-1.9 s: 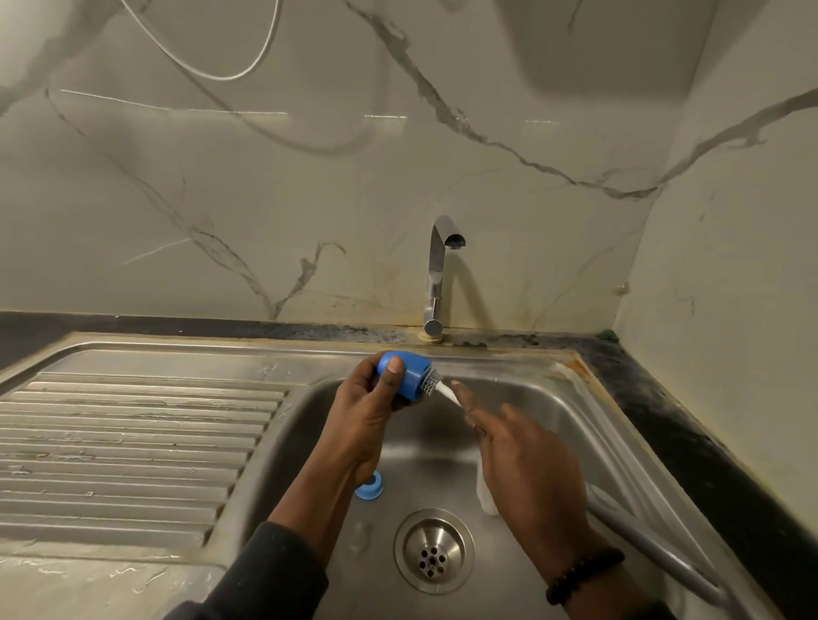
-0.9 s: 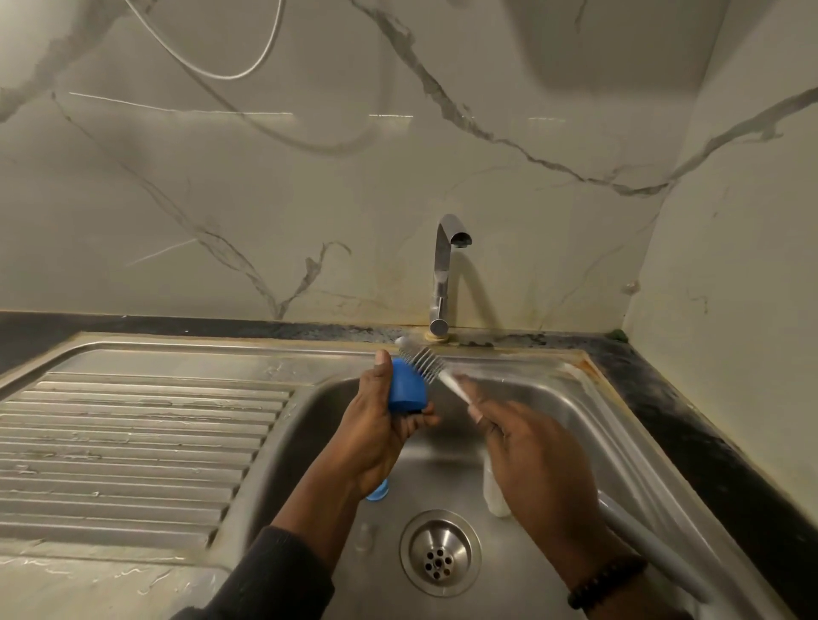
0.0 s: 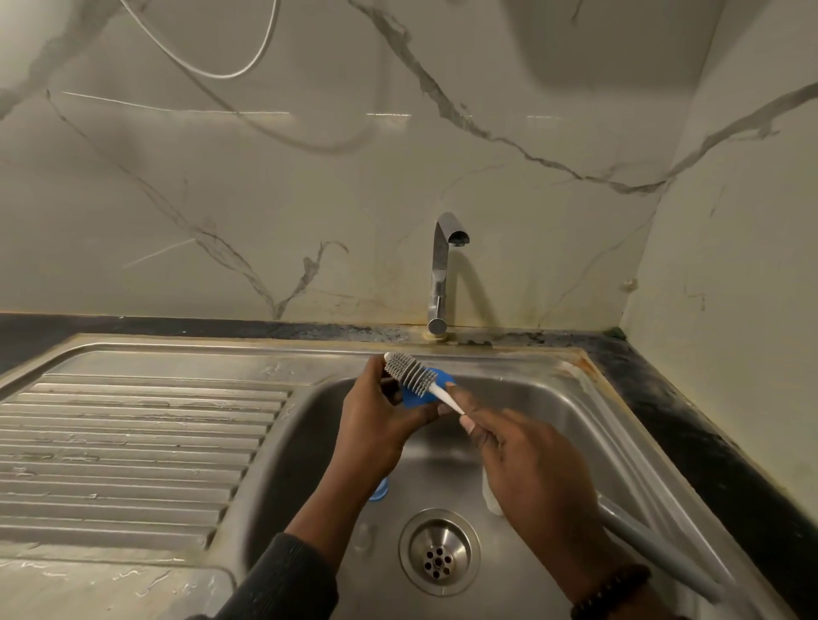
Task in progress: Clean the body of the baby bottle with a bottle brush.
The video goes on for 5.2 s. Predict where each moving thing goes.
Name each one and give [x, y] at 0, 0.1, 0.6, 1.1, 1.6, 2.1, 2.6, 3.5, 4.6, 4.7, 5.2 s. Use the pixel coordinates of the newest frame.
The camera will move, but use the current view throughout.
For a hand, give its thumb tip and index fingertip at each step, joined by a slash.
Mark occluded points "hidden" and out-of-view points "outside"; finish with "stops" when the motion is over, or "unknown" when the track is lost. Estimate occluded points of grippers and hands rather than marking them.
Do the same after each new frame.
blue bottle cap: [426, 389] [424, 392] [416, 387] [419, 379] [411, 376] [418, 377] [406, 387] [415, 395] [407, 392] [406, 398] [414, 378]
white and grey bottle brush: [450, 401] [453, 399] [459, 398] [488, 391] [449, 406] [486, 390] [473, 400] [493, 389] [477, 400] [456, 405] [471, 390]
left hand: [446, 409]/[416, 367] [449, 410]/[418, 364] [442, 403]/[409, 358] [435, 406]/[402, 360] [388, 371]/[435, 386] [386, 366]/[441, 379] [382, 361]/[419, 371] [431, 383]/[430, 381] [440, 414]/[409, 370] [441, 416]/[413, 367] [437, 400]/[426, 366]
right hand: [468, 418]/[458, 373] [470, 415]/[460, 372] [472, 414]/[466, 375] [505, 408]/[493, 377] [465, 424]/[447, 384] [498, 410]/[487, 379] [486, 416]/[475, 381] [509, 411]/[498, 380] [494, 416]/[477, 389] [481, 419]/[467, 399] [488, 413]/[478, 378]

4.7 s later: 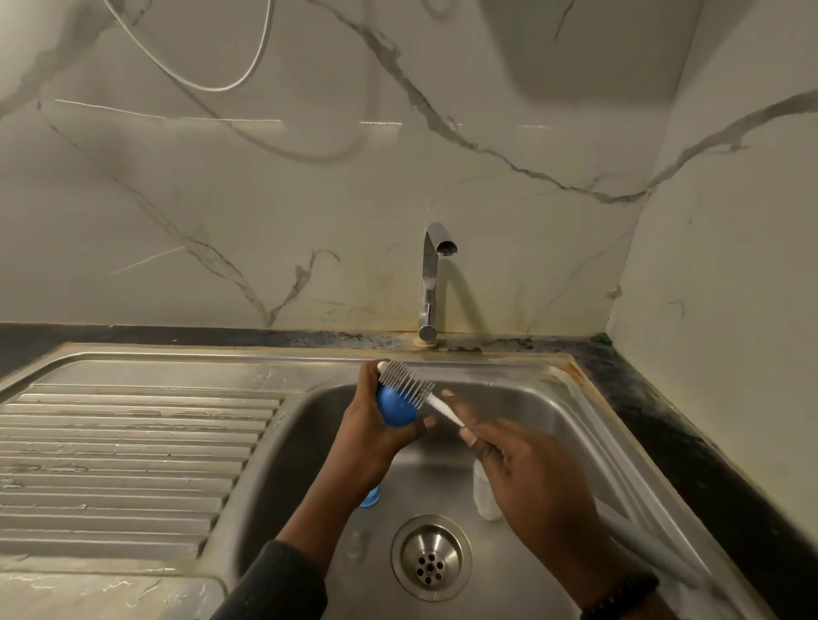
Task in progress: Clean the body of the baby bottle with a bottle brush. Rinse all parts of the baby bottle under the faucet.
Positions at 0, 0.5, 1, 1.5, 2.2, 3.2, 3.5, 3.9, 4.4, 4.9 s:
blue bottle cap: [396, 404] [404, 384] [409, 392] [417, 405] [495, 441] [485, 437] [447, 426] [421, 404] [398, 360] [399, 359]
white and grey bottle brush: [446, 410] [461, 396] [472, 401] [502, 406] [620, 410] [635, 416] [636, 416] [678, 453] stops
left hand: [431, 421]/[403, 374] [426, 406]/[416, 373] [427, 419]/[417, 374] [436, 433]/[424, 386] [514, 465]/[495, 414] [507, 459]/[481, 411] [470, 448]/[442, 409] [448, 407]/[418, 395] [405, 352]/[398, 348] [403, 348]/[398, 345]
right hand: [469, 424]/[456, 404] [476, 418]/[467, 384] [485, 418]/[474, 381] [517, 415]/[513, 388] [656, 437]/[655, 419] [665, 439]/[672, 426] [661, 439]/[676, 427] [568, 412]/[564, 412] [459, 343]/[461, 338] [428, 315]/[429, 308]

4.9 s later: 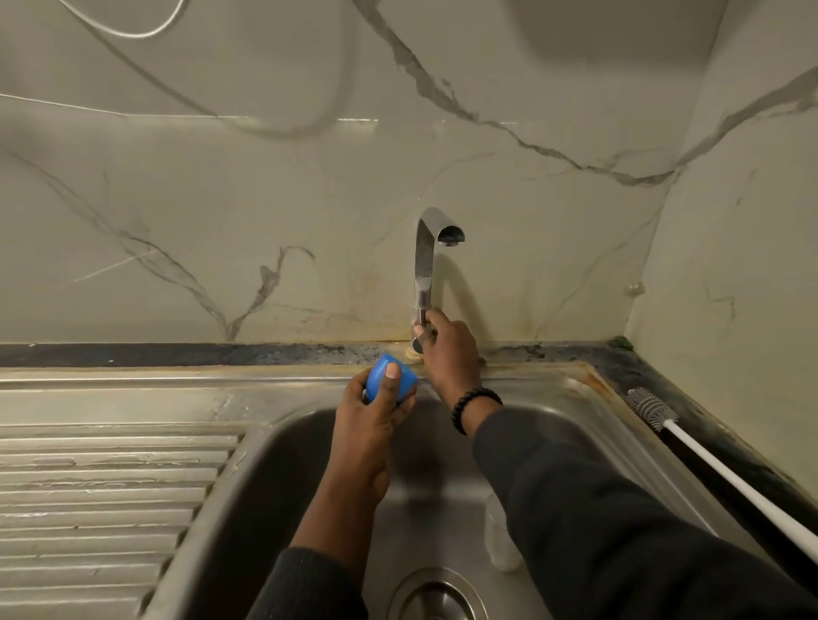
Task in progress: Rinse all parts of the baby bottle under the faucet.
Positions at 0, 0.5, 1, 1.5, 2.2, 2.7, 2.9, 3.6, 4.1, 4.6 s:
blue bottle cap: [390, 380] [409, 384] [440, 370] [446, 378] [438, 375] [439, 387] [434, 378] [431, 377] [449, 392] [441, 392]
left hand: [395, 367]/[387, 362] [407, 375]/[406, 370] [434, 377]/[430, 342] [434, 371]/[443, 350] [432, 370]/[434, 356] [422, 388]/[427, 387] [436, 375]/[447, 366] [435, 377]/[422, 362] [437, 420]/[445, 390] [413, 398]/[434, 399]
right hand: [423, 322]/[423, 314] [444, 359]/[436, 370] [449, 359]/[437, 367] [452, 356]/[441, 359] [440, 362]/[437, 347] [432, 373]/[426, 359] [443, 348]/[432, 352] [454, 354]/[441, 376] [427, 386]/[447, 363] [424, 404]/[438, 372]

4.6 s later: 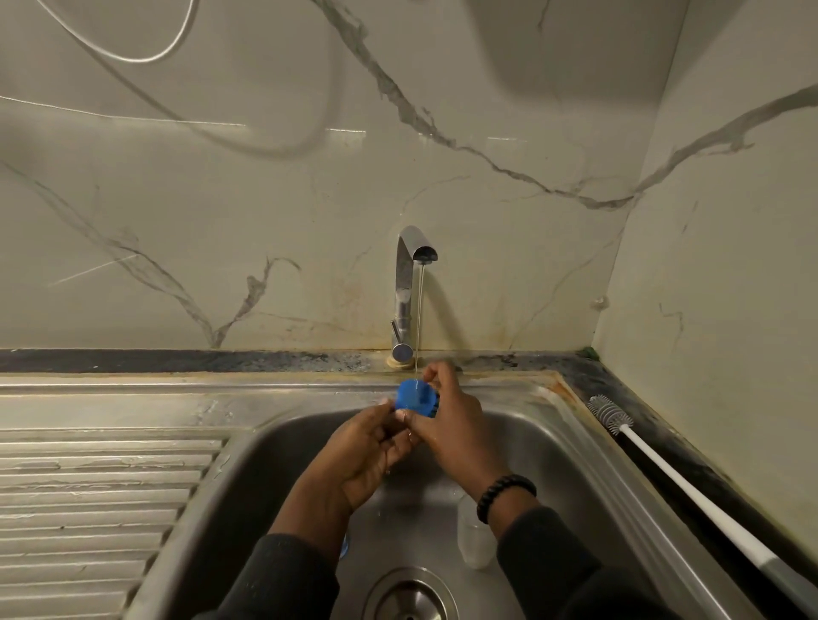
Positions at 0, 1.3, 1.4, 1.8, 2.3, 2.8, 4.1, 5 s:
blue bottle cap: [417, 398] [414, 393] [413, 399] [415, 412] [412, 413] [393, 443] hidden [149, 480]
left hand: [391, 404]/[411, 405] [412, 399]/[399, 370] [418, 405]/[402, 378] [421, 429]/[409, 393] [398, 460]/[400, 429] [397, 459]/[395, 413] [187, 429]/[184, 414] [303, 515]/[309, 515]
right hand: [401, 409]/[415, 380] [424, 393]/[411, 393] [427, 392]/[411, 404] [426, 393]/[417, 404] [400, 431]/[412, 390] [397, 418]/[386, 450] [336, 471]/[327, 474] outside/[290, 597]

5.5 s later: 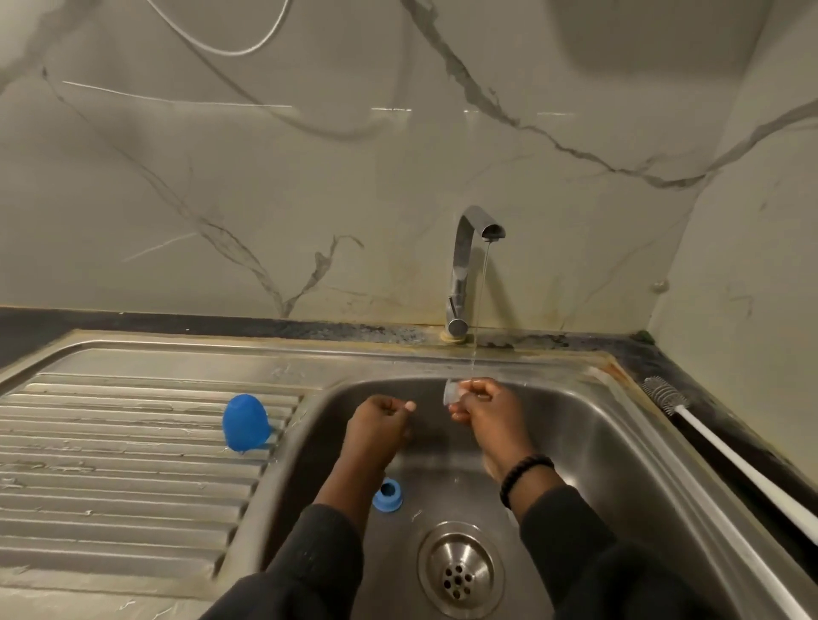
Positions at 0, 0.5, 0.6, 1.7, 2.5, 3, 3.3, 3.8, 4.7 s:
clear bottle nipple: [454, 392] [442, 372] [458, 368] [471, 367] [468, 368] [454, 361] [468, 371] [461, 370] [464, 364]
left hand: [413, 404]/[409, 412] [452, 377]/[448, 361] [467, 377]/[460, 356] [466, 370]/[469, 361] [466, 367]/[462, 362] [444, 350]/[454, 378] [475, 367]/[474, 371] [461, 377]/[462, 371] [452, 373]/[457, 364]
right hand: [456, 393]/[452, 390] [461, 380]/[456, 379] [480, 369]/[476, 370] [478, 356]/[467, 366] [481, 359]/[469, 360] [461, 360]/[452, 362] [482, 358]/[476, 369] [468, 352]/[456, 364] [465, 363]/[459, 364]

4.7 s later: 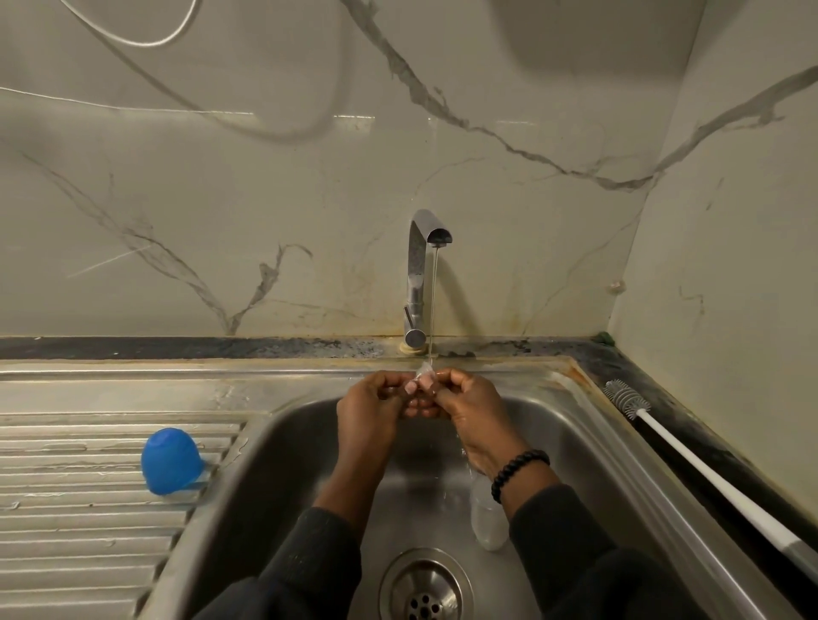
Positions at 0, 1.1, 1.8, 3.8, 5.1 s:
clear bottle nipple: [424, 376] [415, 386] [348, 435] [123, 522] [123, 522]
blue bottle screw ring: hidden hidden [336, 538] [350, 523] [425, 400]
left hand: [408, 388]/[414, 378] [413, 385]/[413, 374] [343, 416]/[340, 412] [313, 486]/[320, 489] [417, 382]/[418, 381]
right hand: [420, 377]/[415, 378] [421, 391]/[419, 384] [382, 439]/[369, 442] [345, 520]/[345, 509] [434, 390]/[425, 387]

